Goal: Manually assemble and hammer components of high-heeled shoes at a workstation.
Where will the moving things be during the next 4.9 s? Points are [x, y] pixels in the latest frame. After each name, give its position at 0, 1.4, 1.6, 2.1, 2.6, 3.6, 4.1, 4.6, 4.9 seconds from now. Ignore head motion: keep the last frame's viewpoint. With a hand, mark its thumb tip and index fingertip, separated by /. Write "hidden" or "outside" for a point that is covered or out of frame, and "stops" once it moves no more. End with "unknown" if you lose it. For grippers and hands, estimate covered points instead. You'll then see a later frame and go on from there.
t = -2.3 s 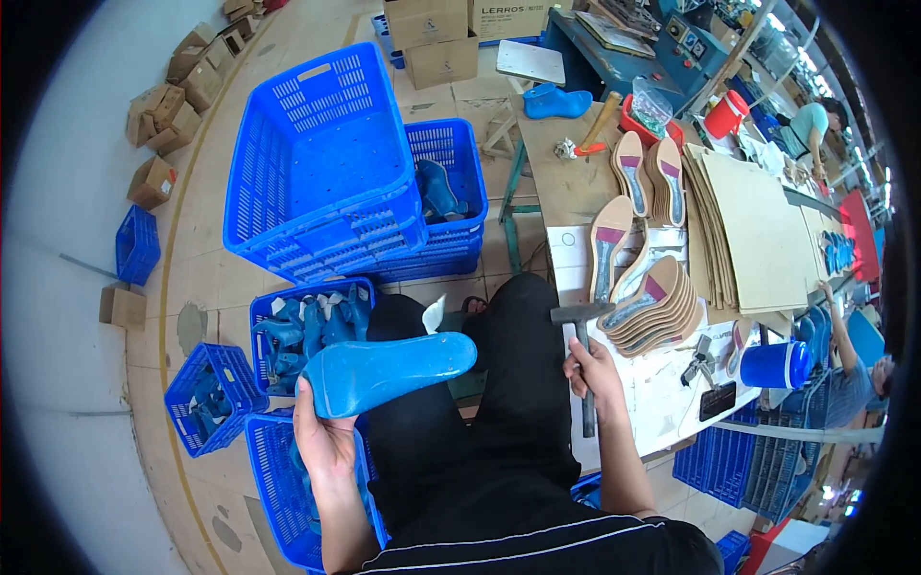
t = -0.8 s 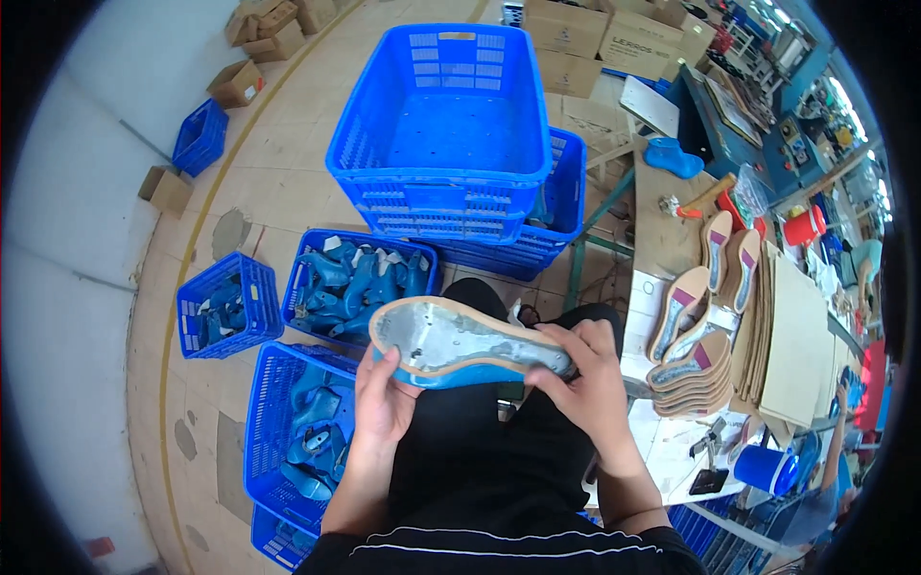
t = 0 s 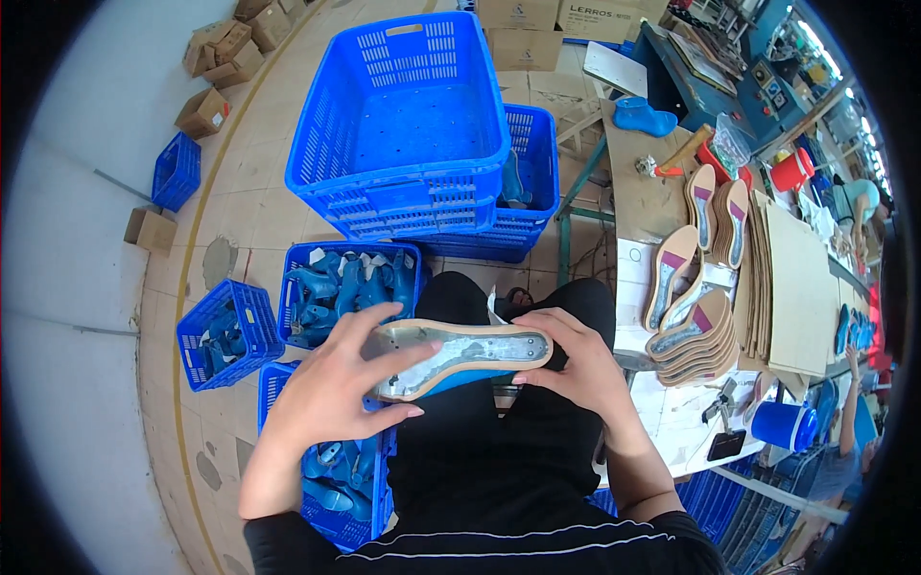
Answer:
blue plastic shoe last: [460, 378] [462, 376] [463, 377] [462, 378] [460, 379] [458, 379] [457, 386] [468, 344] [484, 360]
tan insole with metal plate: [453, 352] [449, 368] [450, 368] [450, 366] [447, 367] [445, 369] [452, 359] [477, 298] [471, 282]
left hand: [412, 405]/[425, 338] [401, 417]/[429, 370] [402, 418]/[432, 366] [394, 417]/[432, 368] [392, 419]/[426, 371] [388, 418]/[422, 371] [408, 406]/[440, 359] [403, 335]/[464, 302] [387, 347]/[458, 290]
right hand: [518, 380]/[521, 322] [553, 358]/[523, 329] [561, 343]/[524, 318] [550, 347]/[521, 324] [561, 336]/[521, 316] [547, 345]/[524, 315] [502, 394]/[494, 348] [509, 355]/[524, 319] [553, 340]/[550, 319]

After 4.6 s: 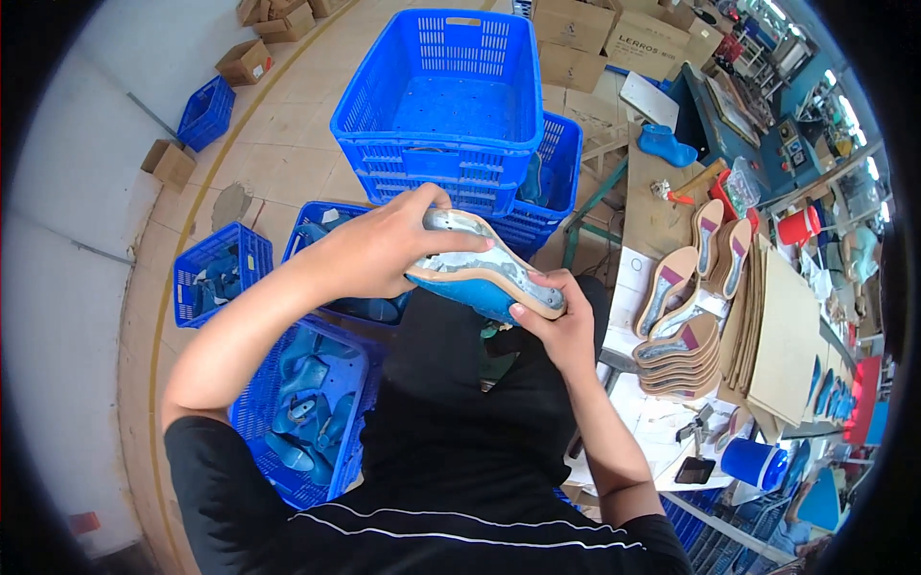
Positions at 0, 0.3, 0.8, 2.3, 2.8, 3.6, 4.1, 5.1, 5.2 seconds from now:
blue plastic shoe last: [475, 295] [492, 301] [474, 328] [577, 550] [513, 510] [522, 472] [539, 476] hidden hidden
tan insole with metal plate: [486, 263] [485, 246] [425, 254] [664, 429] [572, 325] [490, 281] [497, 286] [435, 399] [444, 365]
left hand: [419, 271]/[483, 245] [408, 267]/[486, 220] [408, 308]/[430, 299] [658, 423]/[638, 419] [555, 322]/[545, 319] [464, 294]/[467, 281] [468, 300]/[470, 287] [387, 395]/[383, 373] [339, 375]/[324, 357]
right hand: [510, 313]/[529, 283] [559, 289]/[557, 275] [550, 296]/[520, 321] [584, 570]/[587, 552] [512, 510]/[521, 514] [520, 475]/[528, 478] [533, 494]/[534, 493] [483, 445]/[470, 387] [480, 426]/[476, 363]

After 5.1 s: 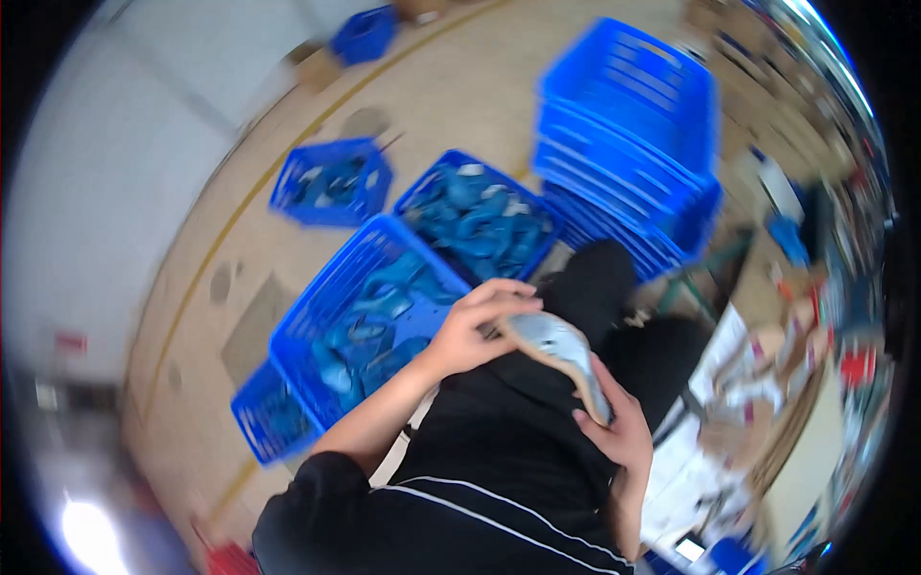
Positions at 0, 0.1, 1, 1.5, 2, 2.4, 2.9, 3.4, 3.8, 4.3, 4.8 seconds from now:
tan insole with metal plate: [561, 354] [578, 327] [695, 243] [700, 258] [690, 260] [687, 260] [751, 266] [701, 241] [644, 252] [620, 244] [618, 274]
blue shoe last with long white tag: [399, 359] [399, 359] [414, 359] [412, 362] [398, 317] [485, 217] [659, 219] [650, 246] [603, 267] [627, 275] [618, 306]
left hand: [517, 333]/[530, 308] [460, 301]/[454, 277] [399, 362]/[386, 358] [390, 373]/[386, 373] [390, 352]/[382, 358] [475, 262]/[455, 254] [619, 237]/[609, 243] [664, 302]/[668, 272] [624, 312]/[632, 278] [525, 198]/[586, 183] [566, 257]/[562, 227]
right hand: [578, 419]/[594, 356] [586, 398]/[607, 337] [668, 302]/[707, 278] [677, 309]/[702, 290] [664, 307]/[689, 283] [657, 312]/[685, 283] [702, 318]/[725, 287] [692, 306]/[737, 264] [653, 316]/[685, 266] [644, 310]/[666, 252] [658, 329]/[682, 278]

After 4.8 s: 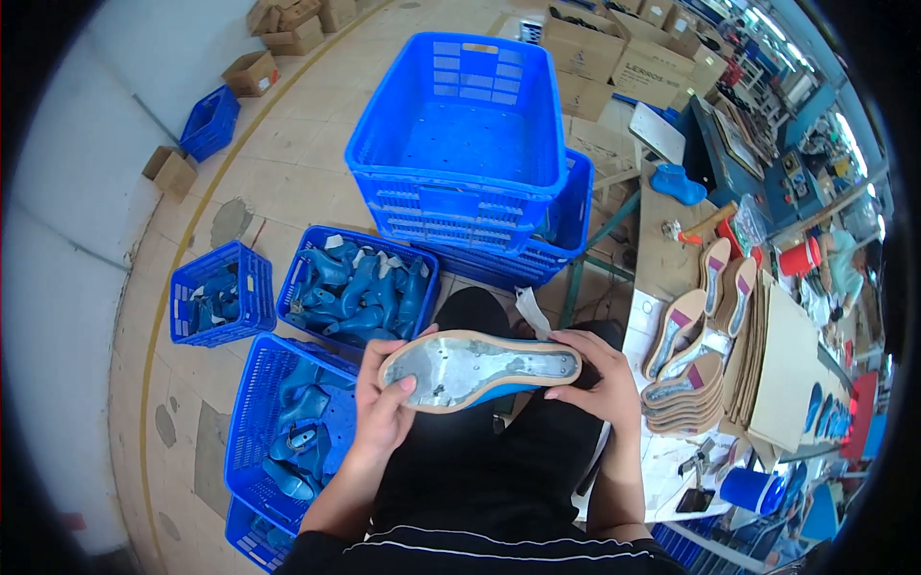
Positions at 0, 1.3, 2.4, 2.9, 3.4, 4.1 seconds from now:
tan insole with metal plate: [478, 367] [497, 370] stops
left hand: [413, 379]/[403, 342] [438, 426]/[477, 383] [437, 421]/[478, 378] [435, 424]/[477, 379] [432, 424]/[478, 378] [432, 425]/[471, 382]
right hand: [546, 395]/[556, 334] [576, 372]/[555, 345] [572, 367]/[553, 348] [580, 364]/[550, 347] [581, 364]/[551, 348] [604, 348]/[556, 332]

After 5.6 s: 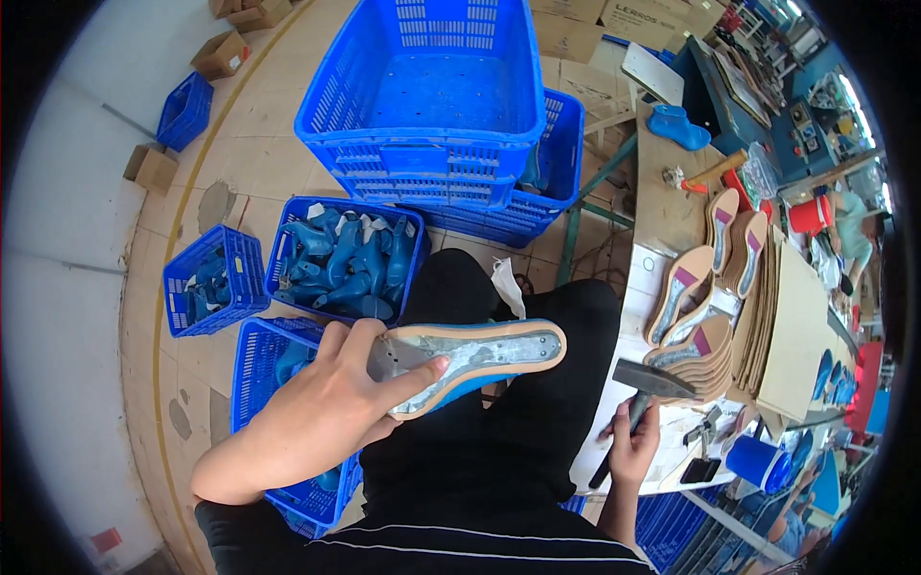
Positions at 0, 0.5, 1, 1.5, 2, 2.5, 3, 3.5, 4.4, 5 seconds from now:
tan insole with metal plate: [463, 355] [464, 354] [458, 358] [467, 357] [450, 353] [473, 336] [462, 223] hidden hidden hidden
dark steel hammer: [638, 407] [588, 387] [793, 401] [642, 354] [574, 338] [595, 347] [593, 390] [639, 423] [613, 449] [613, 449]
blue shoe last with long white tag: [469, 385] [471, 383] [464, 385] [474, 386] [463, 379] [470, 395] [527, 355] [512, 362] [510, 422] hidden
left hand: [391, 422]/[446, 371] [387, 410]/[441, 364] [384, 414]/[438, 368] [393, 426]/[445, 374] [391, 398]/[348, 342] [416, 384]/[383, 310] [517, 264]/[506, 232] [492, 288]/[481, 264] [560, 356]/[563, 329] [734, 369]/[742, 361]
right hand: [624, 405]/[629, 403] [568, 403]/[587, 387] [811, 411]/[782, 376] [623, 348]/[625, 363] [542, 353]/[564, 335] [567, 348]/[572, 353] [587, 379]/[572, 381] [632, 399]/[635, 391] [644, 452]/[664, 440] outside

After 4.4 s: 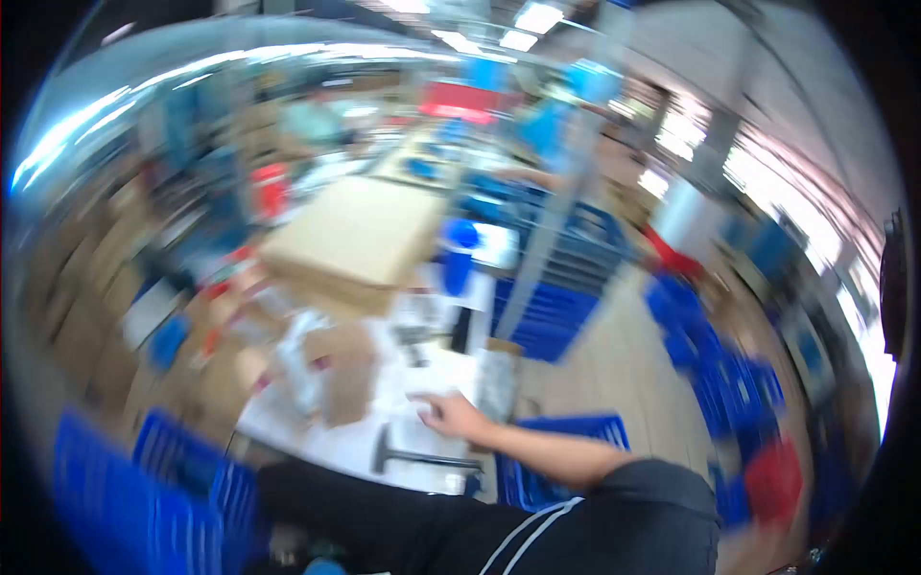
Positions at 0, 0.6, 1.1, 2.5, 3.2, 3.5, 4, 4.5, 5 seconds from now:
tan insole with metal plate: hidden hidden hidden hidden hidden [246, 523] [150, 480] [153, 523] [158, 549]
blue shoe last with long white tag: [325, 566] hidden hidden outside [253, 553] [230, 496] [144, 457] [170, 533] [144, 530]
left hand: [269, 525]/[251, 517] [309, 365]/[312, 348] [232, 431]/[241, 418] outside/[219, 571] [219, 554]/[199, 524] [214, 539]/[179, 526] [174, 526]/[168, 527] [211, 541]/[197, 533] outside
right hand: [437, 413]/[429, 392] [679, 287]/[682, 277] [588, 259]/[591, 235] outside/[288, 566] [376, 565]/[289, 534] [298, 498]/[262, 463] [218, 475]/[169, 425] [177, 506]/[161, 517] [202, 528]/[180, 517]

